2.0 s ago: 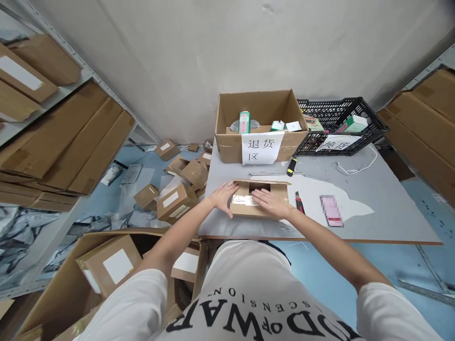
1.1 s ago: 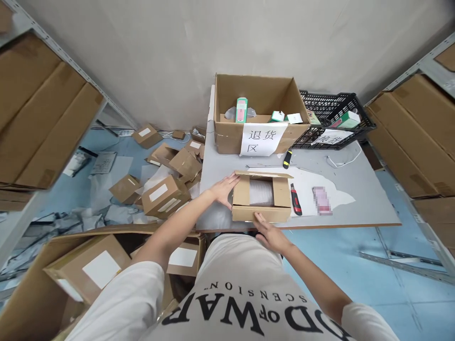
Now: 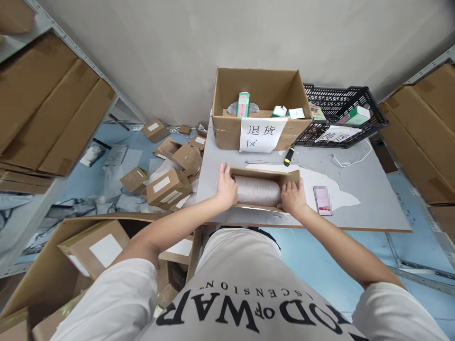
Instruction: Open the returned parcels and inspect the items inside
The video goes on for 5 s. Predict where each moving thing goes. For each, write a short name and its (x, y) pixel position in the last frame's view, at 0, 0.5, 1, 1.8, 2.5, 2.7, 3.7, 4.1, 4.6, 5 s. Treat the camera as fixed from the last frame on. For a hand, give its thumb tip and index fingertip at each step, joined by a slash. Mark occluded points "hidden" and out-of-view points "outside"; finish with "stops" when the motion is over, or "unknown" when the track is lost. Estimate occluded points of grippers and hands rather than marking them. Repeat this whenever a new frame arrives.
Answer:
white foam wrapping sheet: (257, 191) (257, 191) (257, 191) (249, 190) (250, 191) (251, 191) (253, 186) (254, 183) (263, 185) (267, 184)
left hand: (243, 200)/(241, 180) (240, 211)/(226, 178) (243, 215)/(229, 180) unknown
right hand: (275, 201)/(279, 185) (278, 212)/(283, 182) (278, 193)/(276, 180) (270, 205)/(251, 194) (275, 206)/(255, 196) (276, 205)/(257, 195) (234, 204)/(229, 200) (235, 201)/(232, 198) (243, 190)/(236, 183) (252, 190)/(245, 183)

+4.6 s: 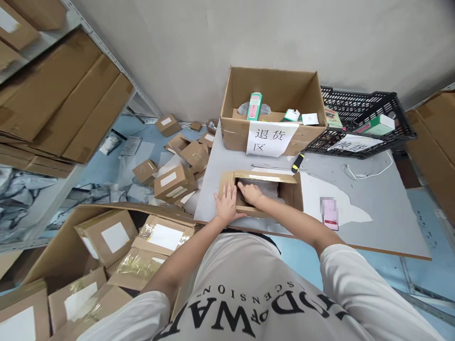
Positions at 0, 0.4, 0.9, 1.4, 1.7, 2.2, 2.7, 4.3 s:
small cardboard parcel with opened flaps: (264, 193) (265, 200) (265, 203) (257, 217) (306, 223) stops
white foam wrapping sheet: (267, 191) (270, 192) (257, 190) (296, 201) (300, 191) (338, 121) (264, 167) (176, 189)
book with dragon cover: hidden (250, 193) (260, 199) (314, 172) (315, 164) (314, 144) (272, 200) (299, 183)
left hand: (245, 214)/(236, 186) (247, 217)/(239, 187) (245, 216)/(239, 184) (246, 215)/(238, 183) (304, 241)/(296, 196) (279, 185)/(276, 163) (239, 188)/(236, 178) (220, 178)/(215, 172)
right hand: (246, 195)/(240, 187) (255, 196)/(249, 188) (279, 209)/(271, 200) (351, 183)/(361, 164) (352, 168)/(366, 147) (304, 190)/(335, 156) (308, 198)/(309, 182) (319, 204)/(316, 185)

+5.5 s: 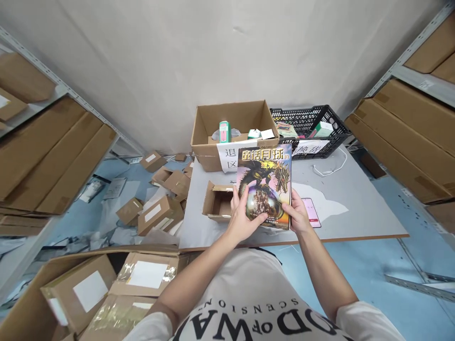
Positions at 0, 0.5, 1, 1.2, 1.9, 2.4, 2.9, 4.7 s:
book with dragon cover: (264, 186) (237, 184) (241, 190) (247, 198) (249, 200) (251, 196) (255, 196) (227, 187)
right hand: (282, 204)/(282, 184) (254, 223)/(242, 201) (259, 206)/(259, 188) (266, 214)/(266, 195) (267, 214)/(267, 197) (271, 209)/(269, 191) (274, 208)/(272, 191) (230, 240)/(220, 209)

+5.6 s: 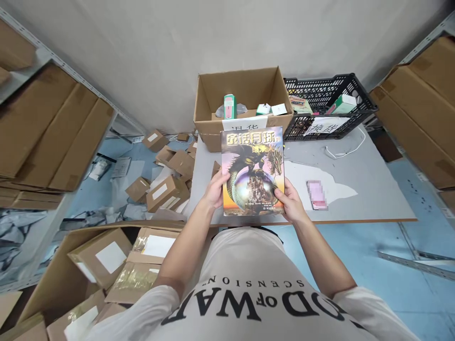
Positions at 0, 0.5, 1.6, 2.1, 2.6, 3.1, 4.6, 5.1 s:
small cardboard parcel with opened flaps: (216, 171) (216, 171) (216, 171) (246, 185) (246, 189) (243, 193) (217, 173) (169, 171)
book with dragon cover: (253, 171) (265, 165) (272, 156) (331, 100) (309, 95) (304, 104) stops
left hand: (230, 174)/(236, 167) (237, 191)/(235, 178) (247, 181)/(244, 172) (243, 192)/(245, 184) (241, 196)/(243, 187) (241, 199)/(242, 190) (190, 204)/(188, 193) (150, 203)/(148, 197)
right hand: (275, 190)/(273, 172) (284, 184)/(282, 170) (292, 172)/(290, 161) (339, 109)/(344, 101) (318, 101)/(319, 97) (317, 108)/(319, 99) (230, 192)/(230, 185) (181, 186)/(187, 169)

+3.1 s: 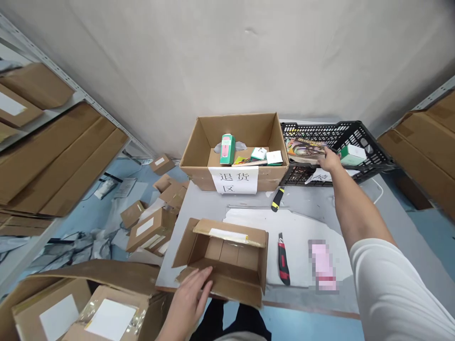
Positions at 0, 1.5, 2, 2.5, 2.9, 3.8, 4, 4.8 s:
small cardboard parcel with opened flaps: (225, 259) (205, 215) (157, 207) (155, 213) (166, 209) stops
left hand: (211, 283)/(215, 268) (163, 261)/(163, 245) (120, 253)/(121, 243) (109, 253)/(111, 242) (54, 316)/(56, 304) unknown
right hand: (320, 157)/(323, 148) (210, 253)/(214, 240) (157, 236)/(171, 213) (154, 244)/(170, 218) (156, 256)/(167, 231) outside outside outside

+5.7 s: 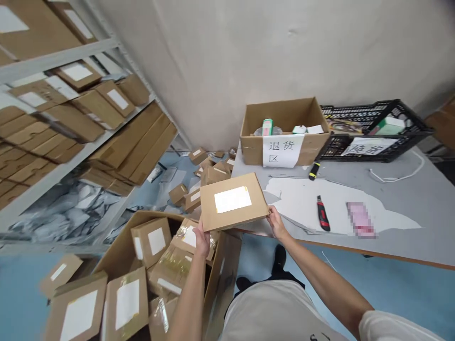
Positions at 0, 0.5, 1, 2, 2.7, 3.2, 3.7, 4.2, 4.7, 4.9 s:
taped cardboard parcel with white label: (233, 202) (305, 180) (294, 188) (292, 184) (292, 185) (290, 187) (291, 189) (290, 186) stops
left hand: (193, 230)/(207, 212) (256, 199)/(261, 192) unknown

